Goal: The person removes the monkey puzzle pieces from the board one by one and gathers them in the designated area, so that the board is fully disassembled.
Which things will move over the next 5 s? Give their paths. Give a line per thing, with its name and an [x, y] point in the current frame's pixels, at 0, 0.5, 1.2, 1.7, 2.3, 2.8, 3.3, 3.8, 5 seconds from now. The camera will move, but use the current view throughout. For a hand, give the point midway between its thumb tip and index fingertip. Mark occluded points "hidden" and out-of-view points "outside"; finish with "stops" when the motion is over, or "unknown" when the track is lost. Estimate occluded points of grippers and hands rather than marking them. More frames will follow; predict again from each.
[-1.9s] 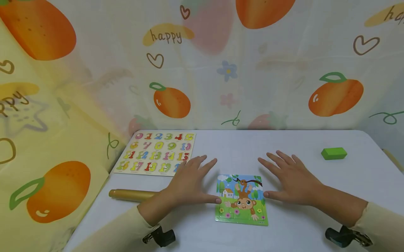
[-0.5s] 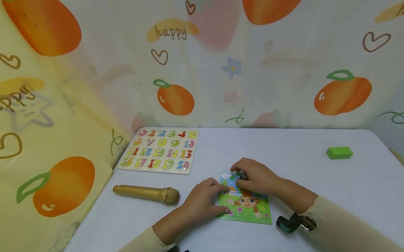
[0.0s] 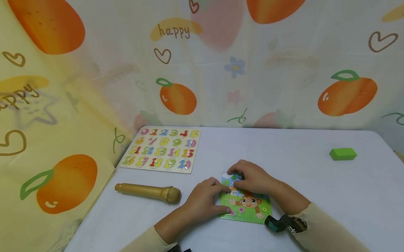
puzzle piece with cloud and treetop: [232, 179] [231, 179] [231, 179] [232, 179] [233, 178] [233, 178] [240, 172] [255, 169] [278, 182]
right hand: [227, 178] [229, 178] [230, 178] [230, 178] [227, 177] [226, 174] [232, 169] [248, 166] [271, 177]

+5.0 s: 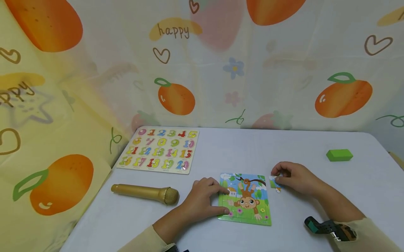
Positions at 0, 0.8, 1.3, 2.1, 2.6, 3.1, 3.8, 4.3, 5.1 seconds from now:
left hand: [226, 202] [229, 202] [238, 204] stops
right hand: [269, 177] [269, 173] [269, 172] [251, 168] [235, 171] [233, 180] [237, 184] [236, 183] [235, 178]

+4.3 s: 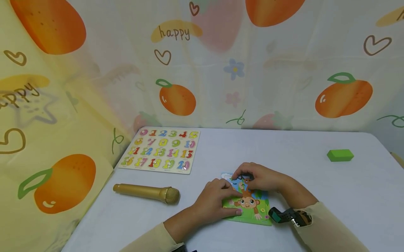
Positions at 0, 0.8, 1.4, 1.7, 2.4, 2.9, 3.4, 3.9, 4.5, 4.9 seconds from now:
puzzle piece with monkey tail and branch: [242, 181] [242, 181] [243, 180] [244, 179] [260, 178] [283, 181] [295, 183] stops
right hand: [237, 183] [235, 178] [236, 180] [236, 178] [252, 174] [275, 177] [288, 180] [288, 180] [288, 180] [288, 176]

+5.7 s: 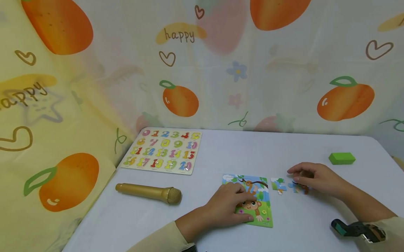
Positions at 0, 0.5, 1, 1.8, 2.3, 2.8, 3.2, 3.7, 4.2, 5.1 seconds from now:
puzzle piece with branch and leaves: [259, 185] [259, 185] [259, 185] [258, 184] [258, 184] [258, 183] [257, 183] [261, 183] [273, 183] [304, 184]
right hand: [286, 175] [268, 174] [251, 181] [249, 189] [249, 187] [249, 180] [249, 181] [253, 181] [263, 178] [295, 179]

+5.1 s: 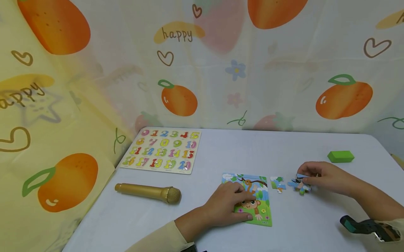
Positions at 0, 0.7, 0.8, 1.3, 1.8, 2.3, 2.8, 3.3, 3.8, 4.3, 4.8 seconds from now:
puzzle piece with branch and leaves: [303, 183] [320, 187] stops
left hand: [250, 207] [251, 207] [250, 207] [250, 207] [250, 208] [247, 209] [232, 197] [222, 195] stops
right hand: [294, 178] [311, 182] [312, 183] [311, 184] [313, 184] [312, 178] [293, 176] [266, 178] [250, 184] [232, 189] [227, 192]

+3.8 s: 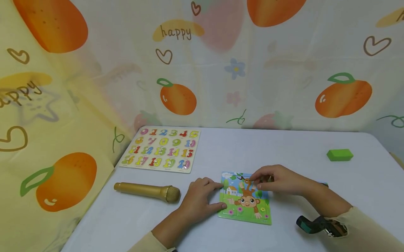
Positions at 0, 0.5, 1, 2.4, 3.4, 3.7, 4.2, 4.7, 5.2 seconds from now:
puzzle piece with little house: [231, 193] [231, 193] [231, 192] [231, 192] [231, 190] [231, 190] [233, 188] [245, 186] [260, 190]
right hand: [249, 183] [231, 187] [226, 191] [229, 192] [224, 188] [225, 186] [229, 182] [239, 180] [252, 184]

